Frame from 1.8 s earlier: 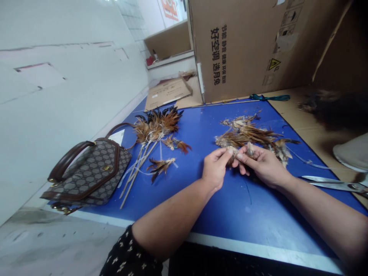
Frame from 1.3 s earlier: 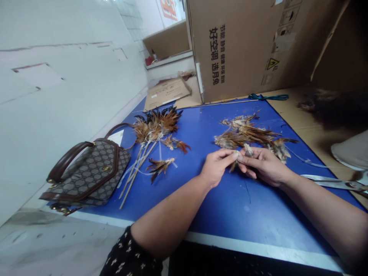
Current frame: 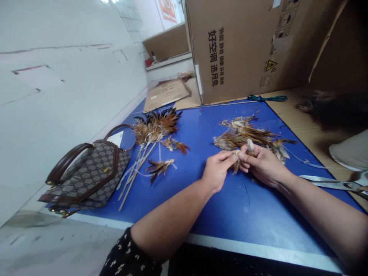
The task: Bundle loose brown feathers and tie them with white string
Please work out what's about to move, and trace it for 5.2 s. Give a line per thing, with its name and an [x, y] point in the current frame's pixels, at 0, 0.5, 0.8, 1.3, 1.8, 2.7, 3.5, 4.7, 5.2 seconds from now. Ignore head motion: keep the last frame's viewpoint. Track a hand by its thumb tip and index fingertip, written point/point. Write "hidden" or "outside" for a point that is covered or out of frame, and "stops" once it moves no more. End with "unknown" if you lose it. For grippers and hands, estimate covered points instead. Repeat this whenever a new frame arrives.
small bundle of brown feathers: [236, 161] [231, 158] [230, 159] [232, 160] [235, 164] [224, 156] [234, 175] [231, 162] [224, 152]
right hand: [238, 155]/[243, 158] [234, 157]/[238, 161] [241, 149]/[235, 159] [235, 159]/[234, 167] [237, 165]/[236, 173] [246, 149]/[240, 144] [240, 165]/[237, 169] [235, 164]/[227, 160] [237, 163]/[235, 163]

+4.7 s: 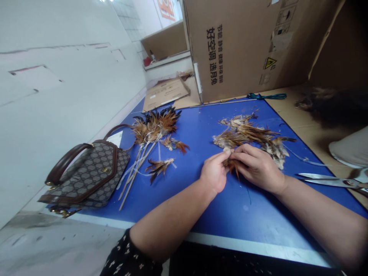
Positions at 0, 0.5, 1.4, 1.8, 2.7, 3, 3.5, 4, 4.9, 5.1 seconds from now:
small bundle of brown feathers: [231, 161] [223, 151] [234, 159] [219, 147] [223, 151] [231, 156] [236, 165] [234, 164] [231, 157] [232, 157]
left hand: [232, 151]/[234, 150] [223, 144]/[225, 144] [235, 152]/[238, 151] [219, 140]/[219, 140] [226, 146]/[229, 147] [235, 152]/[238, 155] [242, 157]/[241, 166] [239, 155]/[238, 161] [234, 149]/[235, 149] [235, 151]/[237, 148]
right hand: [235, 162]/[227, 159] [237, 161]/[234, 161] [235, 161]/[236, 165] [243, 150]/[240, 150] [248, 157]/[251, 160] [244, 159]/[243, 160] [242, 159]/[240, 159] [241, 160]/[230, 154] [241, 154]/[242, 158] [237, 156]/[239, 159]

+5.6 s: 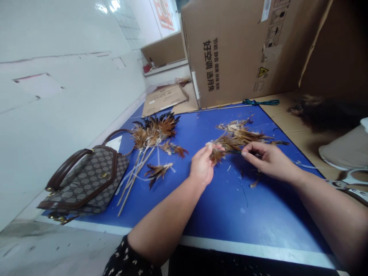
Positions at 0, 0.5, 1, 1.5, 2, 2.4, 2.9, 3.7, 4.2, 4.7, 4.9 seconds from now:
small bundle of brown feathers: [215, 153] [217, 157] [218, 157] [217, 156] [226, 161] [234, 163] [234, 164] [229, 160] [230, 162] [231, 162] [227, 163]
clump of loose pale and brown feathers: [261, 153] [254, 156] [249, 159] [249, 156] [246, 165] stops
left hand: [214, 143]/[217, 146] [219, 146]/[220, 150] [222, 148]/[223, 153] [220, 148]/[222, 152] [227, 152]/[231, 157] [234, 156]/[239, 158] [235, 157]/[238, 157] [229, 154]/[232, 153] [229, 155]/[232, 154] [232, 156]/[235, 155] [227, 153]/[228, 154]

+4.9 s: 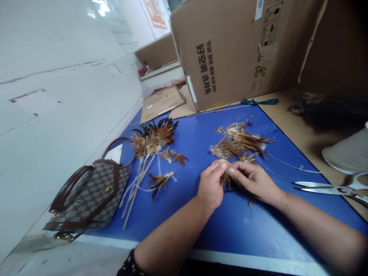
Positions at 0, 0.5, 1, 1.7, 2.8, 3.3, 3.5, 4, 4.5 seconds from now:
small bundle of brown feathers: [227, 173] [220, 166] [232, 190] [226, 188] [225, 171] [220, 169] [212, 165] [217, 168] [228, 172]
left hand: [227, 163]/[228, 163] [219, 157]/[222, 160] [243, 178]/[240, 187] [236, 170]/[236, 180] [224, 161]/[230, 161] [219, 159]/[225, 160] [209, 153]/[215, 154] [215, 156]/[220, 158] [228, 163]/[233, 165]
right hand: [230, 170]/[232, 178] [239, 162]/[235, 161] [240, 174]/[237, 177] [238, 175]/[227, 171] [234, 165]/[234, 167] [235, 167]/[235, 170] [240, 168]/[236, 167] [242, 159]/[241, 159] [231, 167]/[232, 168]

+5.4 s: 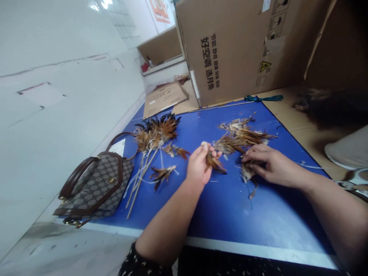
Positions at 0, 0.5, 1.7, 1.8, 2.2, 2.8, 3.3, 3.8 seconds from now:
small bundle of brown feathers: [212, 157] [218, 161] [232, 168] [231, 168] [231, 170] [230, 181] [232, 174] [228, 177]
left hand: [208, 144]/[210, 147] [219, 149]/[220, 152] [235, 158]/[237, 158] [234, 158]/[236, 158] [235, 159]/[238, 165] [243, 170]/[238, 178] [240, 165]/[238, 174] [239, 165]/[237, 172]
right hand: [250, 164]/[242, 163] [245, 156]/[244, 158] [234, 161]/[237, 164] [233, 162]/[237, 164] [239, 162]/[230, 154] [241, 169]/[232, 167] [241, 161]/[232, 158] [239, 167]/[229, 166]

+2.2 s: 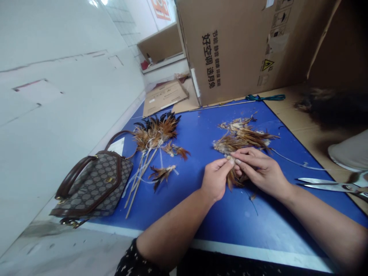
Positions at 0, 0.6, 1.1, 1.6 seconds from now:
small bundle of brown feathers: [232, 171] [231, 182] [233, 175] [229, 178]
left hand: [237, 160]/[240, 165] [244, 171]/[239, 180] [242, 166]/[239, 175] [240, 166]/[237, 172]
right hand: [240, 163]/[231, 154] [243, 170]/[233, 168] [242, 162]/[233, 159] [240, 168]/[230, 167]

